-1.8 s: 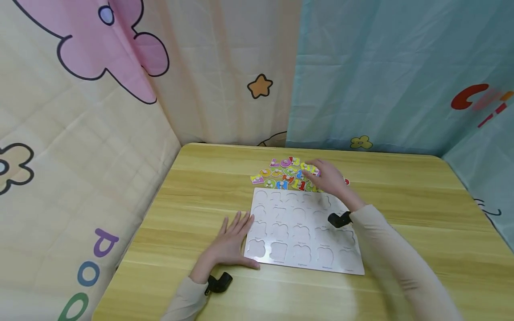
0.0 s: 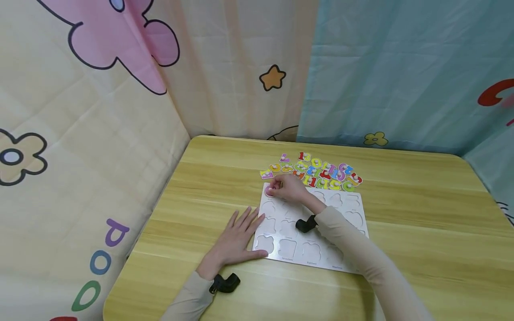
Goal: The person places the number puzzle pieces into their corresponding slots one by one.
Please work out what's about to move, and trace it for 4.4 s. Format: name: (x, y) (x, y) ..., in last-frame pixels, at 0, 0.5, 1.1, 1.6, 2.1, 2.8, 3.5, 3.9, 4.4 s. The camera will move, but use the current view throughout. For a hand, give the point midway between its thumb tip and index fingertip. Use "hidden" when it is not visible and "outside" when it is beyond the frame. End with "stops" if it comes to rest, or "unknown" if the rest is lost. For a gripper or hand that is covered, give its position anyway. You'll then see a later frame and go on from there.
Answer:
orange number 1 puzzle piece: (298, 174) (298, 174) (298, 174) (298, 174) (298, 174) (296, 173) (286, 193) stops
right hand: (268, 191) (268, 191) (268, 192) (269, 192) (293, 173) (297, 173) (285, 193) stops

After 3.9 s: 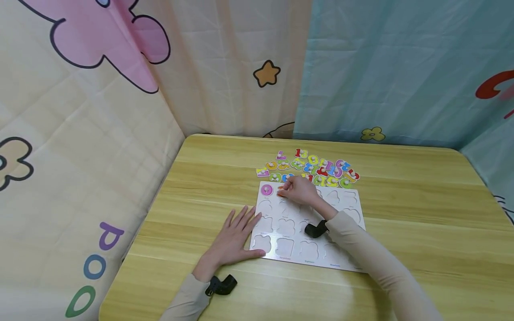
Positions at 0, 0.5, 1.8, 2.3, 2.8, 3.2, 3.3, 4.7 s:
blue number 2 puzzle piece: (286, 177) (286, 177) (287, 178) (294, 178) (297, 190) stops
right hand: (280, 193) (281, 194) (285, 178) (292, 177) (297, 191) (298, 192) (298, 193) (285, 180)

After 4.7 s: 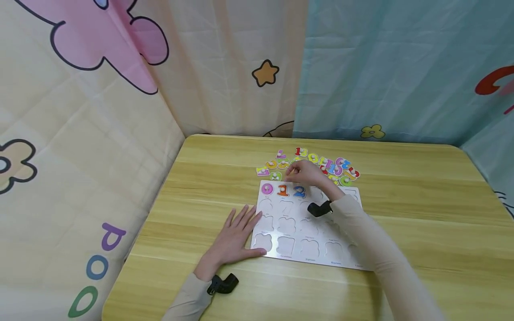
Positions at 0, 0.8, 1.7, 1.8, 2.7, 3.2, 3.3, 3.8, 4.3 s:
green number 3 puzzle piece: (275, 176) (276, 176) (315, 186) (316, 189) stops
right hand: (285, 179) (273, 176) (315, 184) (317, 189) (316, 194) (316, 194) (316, 194) (316, 194) (320, 184)

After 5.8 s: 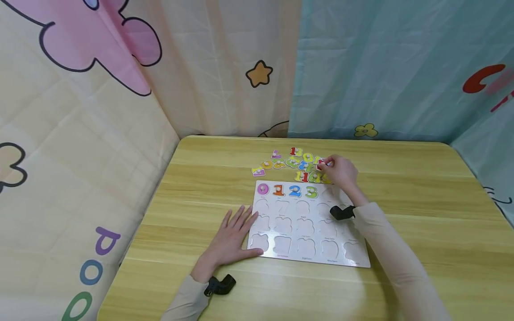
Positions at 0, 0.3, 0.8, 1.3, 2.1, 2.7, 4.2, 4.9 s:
red number 4 puzzle piece: (320, 167) (324, 171) (325, 183) (325, 188) (326, 191) stops
right hand: (322, 166) (325, 173) (327, 183) (327, 187) (328, 192) stops

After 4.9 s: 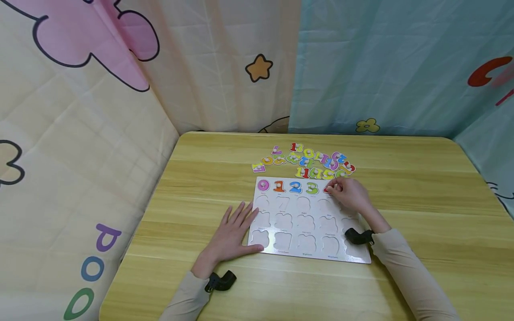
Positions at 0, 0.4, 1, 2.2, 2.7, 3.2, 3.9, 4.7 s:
right hand: (328, 189) (327, 190) (327, 190) (335, 187) (310, 174) (275, 169) (281, 162) (313, 154)

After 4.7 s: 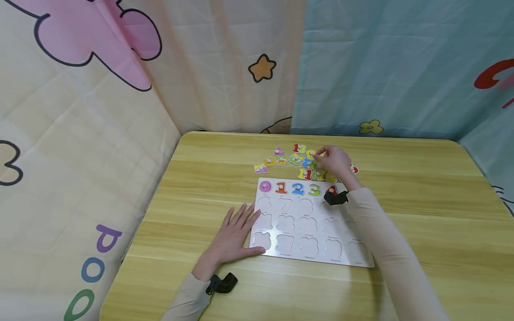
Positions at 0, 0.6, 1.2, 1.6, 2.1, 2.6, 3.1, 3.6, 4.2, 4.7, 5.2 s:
yellow number 5 puzzle piece: (331, 177) (331, 177) (331, 177) (331, 177) (331, 177) (331, 177) (331, 177) (331, 175) (348, 190) stops
right hand: (315, 156) (318, 157) (299, 159) (313, 157) (329, 157) (339, 156) (336, 172) (333, 175) (349, 191) stops

